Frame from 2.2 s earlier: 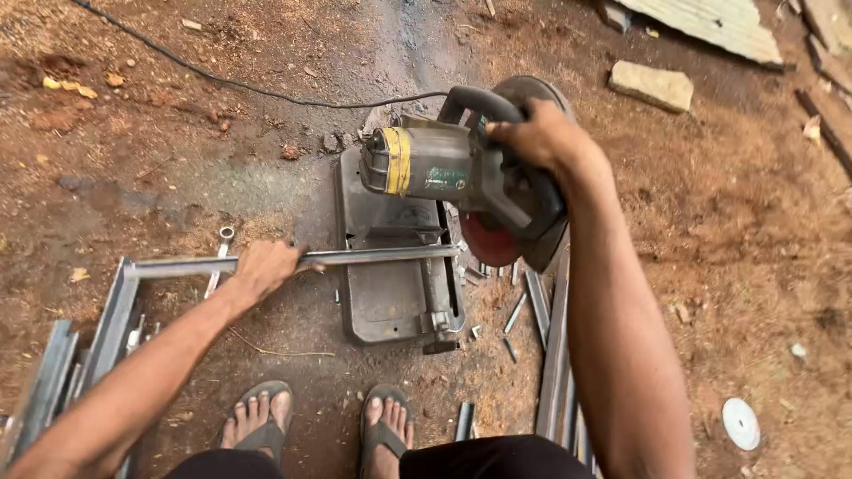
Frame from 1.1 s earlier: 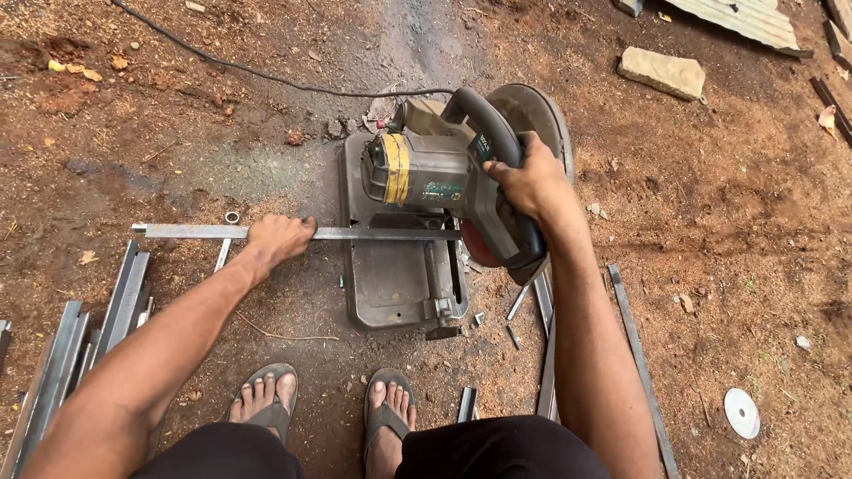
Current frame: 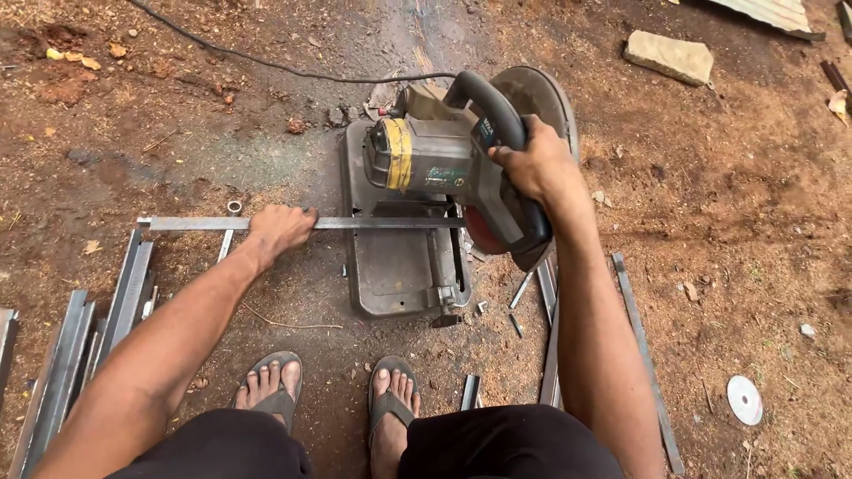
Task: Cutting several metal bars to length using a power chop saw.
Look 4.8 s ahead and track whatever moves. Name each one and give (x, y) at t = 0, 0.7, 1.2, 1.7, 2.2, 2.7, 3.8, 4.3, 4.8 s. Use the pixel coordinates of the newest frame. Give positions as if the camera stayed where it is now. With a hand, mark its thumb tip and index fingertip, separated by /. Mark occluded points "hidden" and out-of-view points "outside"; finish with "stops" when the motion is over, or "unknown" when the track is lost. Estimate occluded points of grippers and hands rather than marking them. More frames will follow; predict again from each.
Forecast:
power chop saw: (469, 168) (468, 169) (469, 171) (467, 170) (467, 169) (467, 169) (511, 97) stops
grey steel angle bar: (302, 222) (301, 223) (301, 223) (300, 221) (301, 221) (301, 223) (232, 315) hidden hidden
rusty steel angle bar: (551, 353) hidden hidden hidden hidden hidden hidden (565, 324) (565, 324)
left hand: (304, 218)/(306, 206) (303, 218)/(292, 225) (304, 216)/(296, 219) (312, 221)/(293, 225) (308, 219)/(293, 223) (312, 222)/(294, 227) (221, 364)/(209, 343) unknown
right hand: (491, 153)/(519, 128) (491, 152)/(517, 132) (493, 157)/(519, 132) (489, 156)/(514, 136) (490, 155)/(518, 131) (490, 157)/(518, 132) (594, 193)/(603, 171) (554, 393)/(578, 394) (541, 379)/(559, 399)

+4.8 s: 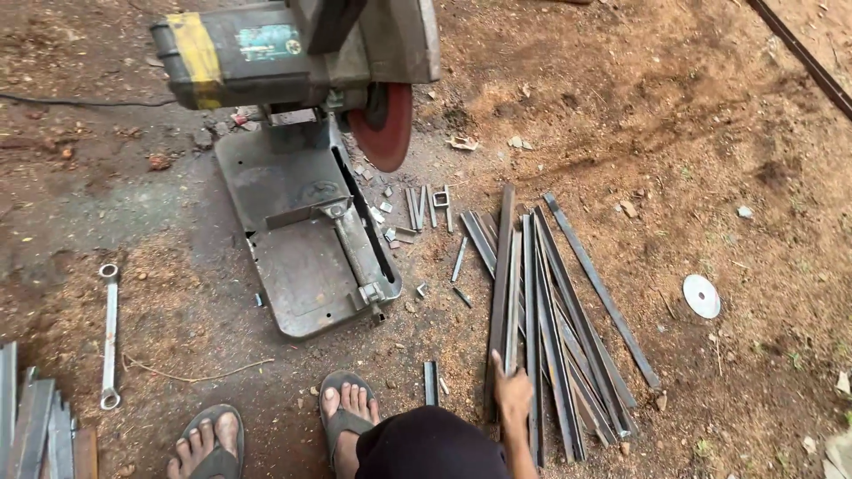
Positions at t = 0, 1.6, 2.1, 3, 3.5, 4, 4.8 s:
power chop saw: (317, 73) (338, 93) (327, 167) (325, 177) stops
rusty steel angle bar: (501, 295) (200, 274) (188, 273) (187, 265) stops
left hand: (99, 455)/(85, 436) (221, 283)/(174, 281) (205, 282)/(161, 285) (207, 280)/(164, 284) (208, 279)/(164, 282) (207, 277)/(171, 280) (208, 279)/(160, 285)
right hand: (495, 355)/(521, 369) outside (343, 122)/(353, 136) (346, 158)/(371, 135) (348, 162)/(364, 141) (349, 164)/(367, 143) (354, 167)/(374, 144)

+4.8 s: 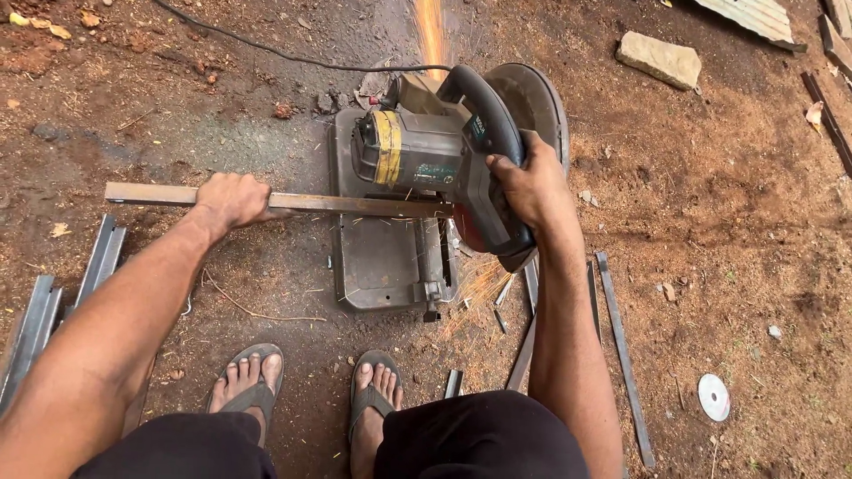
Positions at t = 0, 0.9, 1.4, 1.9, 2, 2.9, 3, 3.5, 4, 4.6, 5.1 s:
power chop saw: (461, 164) (461, 166) (459, 164) (499, 160) (497, 149) (497, 138) (498, 132) (494, 133) (492, 150) (477, 171) (477, 174)
rusty steel angle bar: (280, 201) (279, 204) (280, 204) (131, 349) (33, 318) (309, 276) (311, 272) (303, 266) (298, 239) (291, 227) (293, 225)
left hand: (290, 220)/(243, 212) (290, 222)/(248, 214) (289, 219)/(248, 211) (84, 397)/(77, 355) (7, 434)/outside (309, 290)/(293, 292) (298, 309)/(288, 283) (295, 269)/(307, 249) (265, 233)/(280, 216) (277, 215)/(283, 196) (279, 218)/(268, 225)
right hand: (491, 160)/(510, 143) (490, 163)/(508, 144) (493, 161)/(515, 138) (541, 107)/(538, 79) (541, 94)/(537, 70) (542, 70)/(538, 48) (542, 69)/(537, 46) (539, 64)/(539, 44) (535, 113)/(534, 81) (513, 166)/(534, 118) (511, 172)/(535, 123)

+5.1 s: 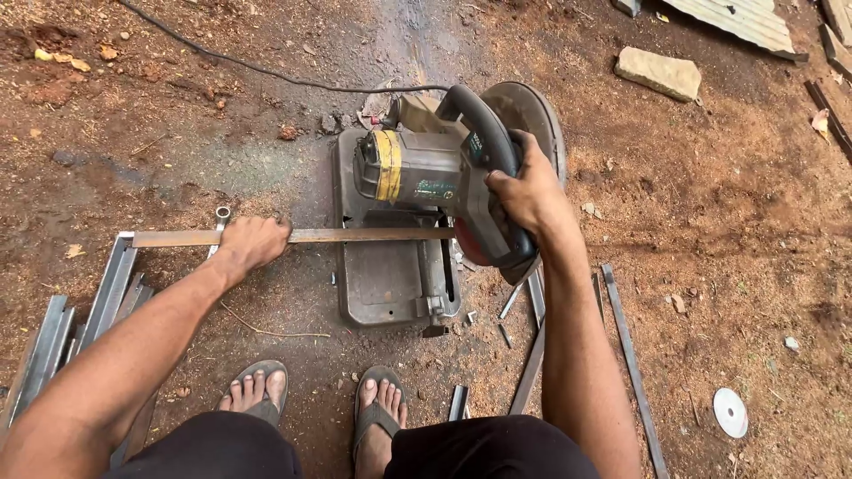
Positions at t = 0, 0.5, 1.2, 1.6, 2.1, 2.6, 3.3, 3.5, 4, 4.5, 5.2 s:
left hand: (279, 229)/(268, 235) (280, 226)/(265, 235) (276, 227)/(266, 240) (283, 231)/(266, 245) (289, 235)/(266, 241) (284, 234)/(268, 242) (288, 235)/(270, 242) (283, 232)/(269, 241) (289, 234)/(268, 240) stops

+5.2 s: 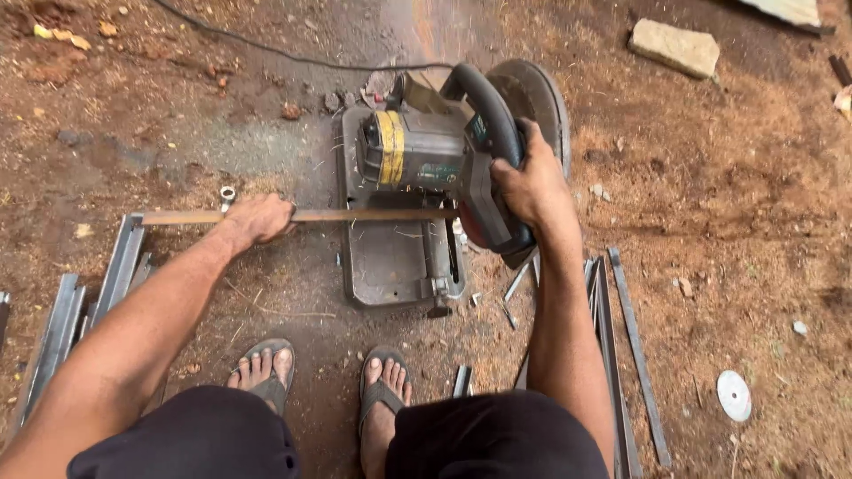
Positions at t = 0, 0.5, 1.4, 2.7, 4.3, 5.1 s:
power chop saw: (463, 161) (501, 86) stops
rusty steel angle bar: (298, 216) (300, 253) (302, 259) (104, 288) (309, 264) (220, 309)
short angle iron offcut: (462, 382) (462, 382) (495, 274) (521, 328) (473, 259) (459, 383)
left hand: (294, 226)/(276, 230) (273, 257)/(283, 244) (307, 274)/(281, 250) (217, 280)/(193, 249) (321, 278)/(307, 255) unknown
right hand: (498, 172)/(523, 130) (575, 208)/(592, 167) (499, 287)/(508, 277) (517, 336)/(527, 328) (479, 270)/(484, 254) (476, 403)/(485, 395)

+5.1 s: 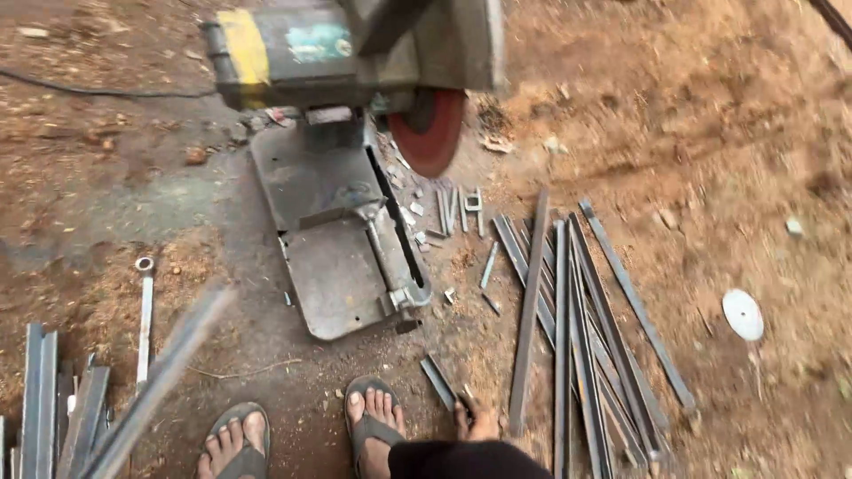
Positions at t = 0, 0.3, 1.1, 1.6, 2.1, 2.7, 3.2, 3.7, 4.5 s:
power chop saw: (362, 69) (362, 69) (362, 69) (374, 80) (380, 131) (375, 145) (368, 152) (365, 163) (372, 143)
rusty steel angle bar: (136, 398) (75, 447) (75, 447) hidden hidden hidden hidden hidden hidden
dark brown steel angle bar: (528, 310) (522, 302) (362, 383) (210, 318) (199, 285) (194, 276) (182, 269) (195, 270) (199, 265)
right hand: (463, 400)/(472, 388) (502, 339)/(525, 339) (469, 404)/(469, 390) outside (374, 59)/(380, 55) (369, 103)/(383, 84) (367, 113)/(385, 91) (365, 140)/(386, 115) (365, 102)/(380, 76)

